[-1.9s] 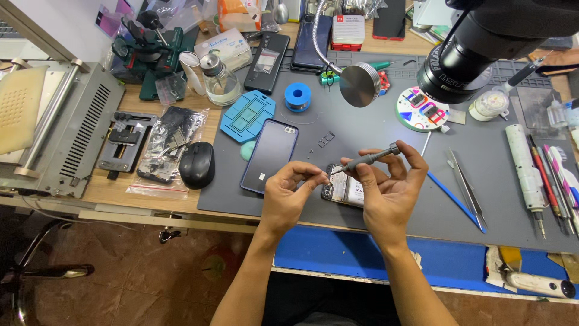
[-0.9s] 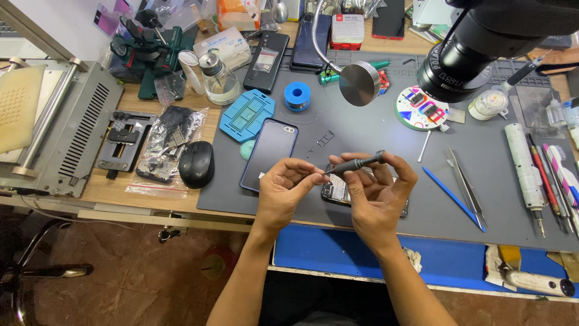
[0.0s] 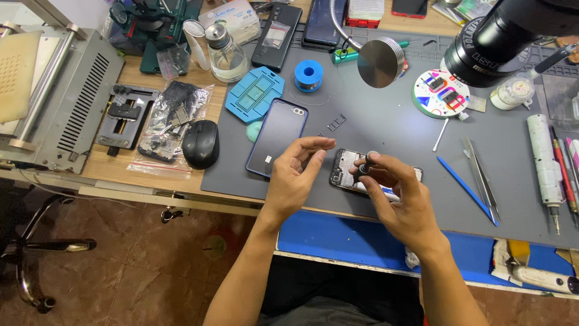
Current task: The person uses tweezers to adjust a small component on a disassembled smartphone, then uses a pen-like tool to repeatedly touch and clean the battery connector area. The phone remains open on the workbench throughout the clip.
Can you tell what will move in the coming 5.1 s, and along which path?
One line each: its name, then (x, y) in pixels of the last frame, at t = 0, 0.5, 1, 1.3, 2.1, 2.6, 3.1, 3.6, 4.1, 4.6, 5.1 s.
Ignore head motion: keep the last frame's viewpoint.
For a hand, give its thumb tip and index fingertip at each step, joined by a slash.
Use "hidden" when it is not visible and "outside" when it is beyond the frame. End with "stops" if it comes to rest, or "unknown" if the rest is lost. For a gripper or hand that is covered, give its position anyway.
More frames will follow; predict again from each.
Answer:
grey precision screwdriver: (364, 168) (357, 178) (361, 178) (361, 178) (404, 153) (397, 155) (392, 156) (382, 152) (370, 162) (370, 143) (353, 136)
left hand: (323, 154)/(329, 140) (318, 151)/(326, 143) (299, 132)/(299, 127) (320, 146)/(315, 142) (319, 149)/(318, 152) (348, 170)/(341, 168) (346, 173)/(339, 168) (350, 180)/(341, 154) (322, 149)/(334, 137) (317, 150)/(333, 139) (315, 151)/(332, 138)
right hand: (362, 182)/(372, 154) (362, 180)/(365, 167) (366, 192)/(365, 170) (362, 188)/(358, 170) (400, 166)/(438, 145) (394, 166)/(433, 147) (389, 167)/(426, 148) (376, 167)/(414, 143) (366, 175)/(385, 148) (369, 154)/(387, 125) (353, 148)/(367, 118)

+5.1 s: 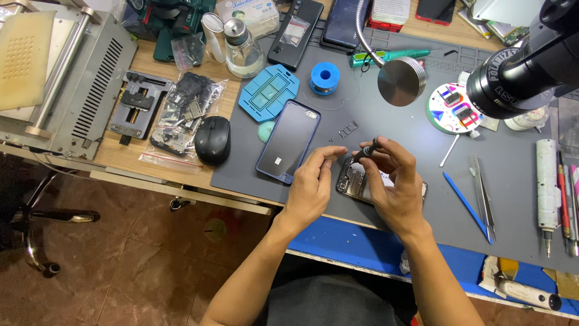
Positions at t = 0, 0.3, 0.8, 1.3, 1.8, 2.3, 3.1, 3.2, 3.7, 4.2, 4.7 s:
grey precision screwdriver: (365, 151) (362, 150) (357, 158) (358, 158) (383, 158) (418, 152) (395, 186) (395, 185) (398, 188) stops
left hand: (326, 159)/(344, 149) (326, 160)/(344, 150) (326, 160)/(345, 149) (299, 127)/(300, 121) (331, 149)/(328, 148) (350, 165)/(345, 161) (340, 174)/(334, 170) (341, 175)/(333, 171) (342, 176)/(334, 171) (343, 178)/(335, 173) (344, 182)/(334, 174)
right hand: (364, 162)/(382, 136) (361, 161)/(377, 137) (359, 166)/(360, 144) (360, 168)/(363, 147) (379, 165)/(407, 148) (407, 162)/(452, 144) (373, 192)/(432, 190) (374, 191)/(433, 191) (378, 191)/(443, 196) (384, 193)/(450, 195) (380, 192)/(444, 188)

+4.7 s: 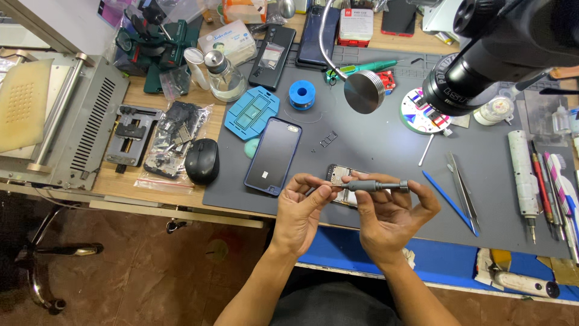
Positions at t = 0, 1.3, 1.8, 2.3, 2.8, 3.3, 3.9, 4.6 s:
grey precision screwdriver: (373, 186) (336, 187) (335, 187) (337, 185) (341, 189) (338, 186) (378, 174) (360, 163)
left hand: (327, 188)/(317, 181) (308, 177)/(311, 163) (304, 157)/(306, 150) (313, 152)/(309, 152) (315, 153)/(310, 152) (316, 152)/(313, 152) (331, 178)/(326, 174) (317, 169)/(314, 155)
right hand: (357, 193)/(412, 183) (335, 196)/(337, 177) (332, 199)/(334, 174) (337, 196)/(334, 175) (331, 198)/(340, 183) (335, 199)/(342, 179) (372, 183)/(415, 163) (354, 174)/(382, 150)

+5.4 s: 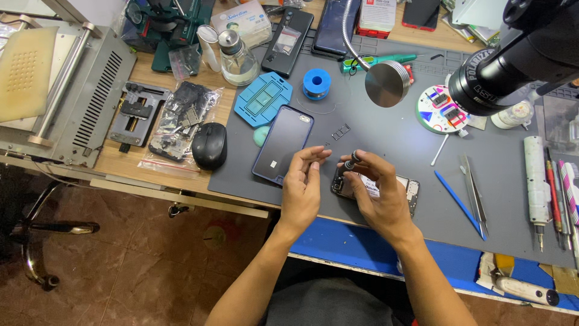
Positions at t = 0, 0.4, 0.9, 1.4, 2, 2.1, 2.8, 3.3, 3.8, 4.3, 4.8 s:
grey precision screwdriver: (349, 164) (341, 169) (344, 171) (384, 158) (413, 152) (399, 159) (388, 170) (383, 163) (358, 146) (351, 144) (352, 147)
left hand: (315, 163)/(323, 149) (314, 163)/(322, 149) (318, 144)/(317, 140) (327, 146)/(325, 143) (343, 156)/(340, 152) (351, 170)/(343, 161) (346, 179)/(337, 168) (340, 171)/(332, 150) (316, 162)/(317, 147) (314, 163)/(317, 148) (318, 152)/(320, 137)
right hand: (348, 176)/(361, 150) (348, 179)/(345, 161) (346, 178)/(347, 162) (380, 166)/(400, 150) (403, 165)/(440, 144) (390, 173)/(430, 151) (376, 182)/(432, 163) (371, 174)/(417, 154) (357, 157)/(372, 131) (348, 156)/(360, 131) (352, 161)/(360, 136)

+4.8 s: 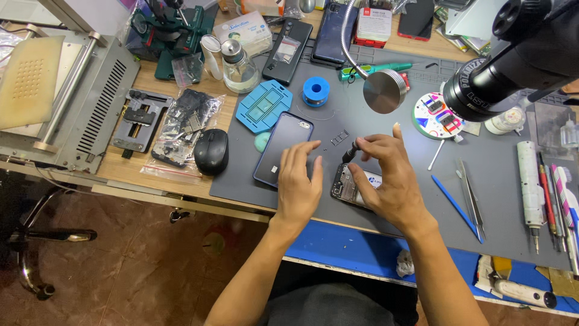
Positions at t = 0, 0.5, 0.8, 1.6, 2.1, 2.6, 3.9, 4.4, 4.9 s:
grey precision screwdriver: (351, 152) (361, 152) (396, 149) (406, 152) (415, 155) (392, 166) (357, 160) stops
left hand: (317, 158)/(319, 143) (326, 150)/(322, 150) (324, 148)/(319, 148) (324, 150)/(322, 148) (343, 162)/(339, 157) (352, 180)/(341, 171) (317, 165)/(324, 153) stops
right hand: (350, 165)/(358, 141) (358, 161)/(372, 142) (392, 159)/(411, 137) (393, 162)/(432, 139) (397, 167)/(451, 141) (375, 179)/(426, 153) (352, 171)/(368, 147) (349, 169)/(356, 145) (355, 163)/(363, 149)

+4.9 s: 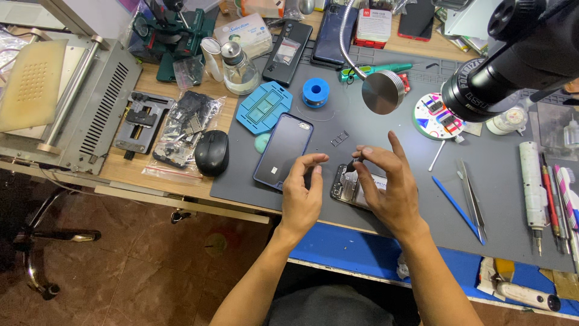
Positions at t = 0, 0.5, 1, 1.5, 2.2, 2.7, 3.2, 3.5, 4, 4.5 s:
grey precision screwdriver: (354, 163) (356, 161) (357, 162) (358, 162) (386, 170) (387, 178) (377, 172) (367, 173) (354, 172) (353, 173)
left hand: (316, 167)/(323, 157) (308, 166)/(312, 156) (319, 151)/(316, 151) (333, 158)/(333, 158) (337, 179)/(335, 174) (349, 187)/(339, 164) (317, 162)/(330, 149) (316, 165)/(332, 153) stops
right hand: (355, 164)/(363, 150) (354, 169)/(361, 147) (354, 172)/(360, 149) (350, 174)/(357, 152) (380, 181)/(412, 161) (372, 187)/(420, 169) (372, 182)/(392, 158) (363, 183)/(382, 158) (355, 181)/(365, 157) (348, 179)/(359, 160)

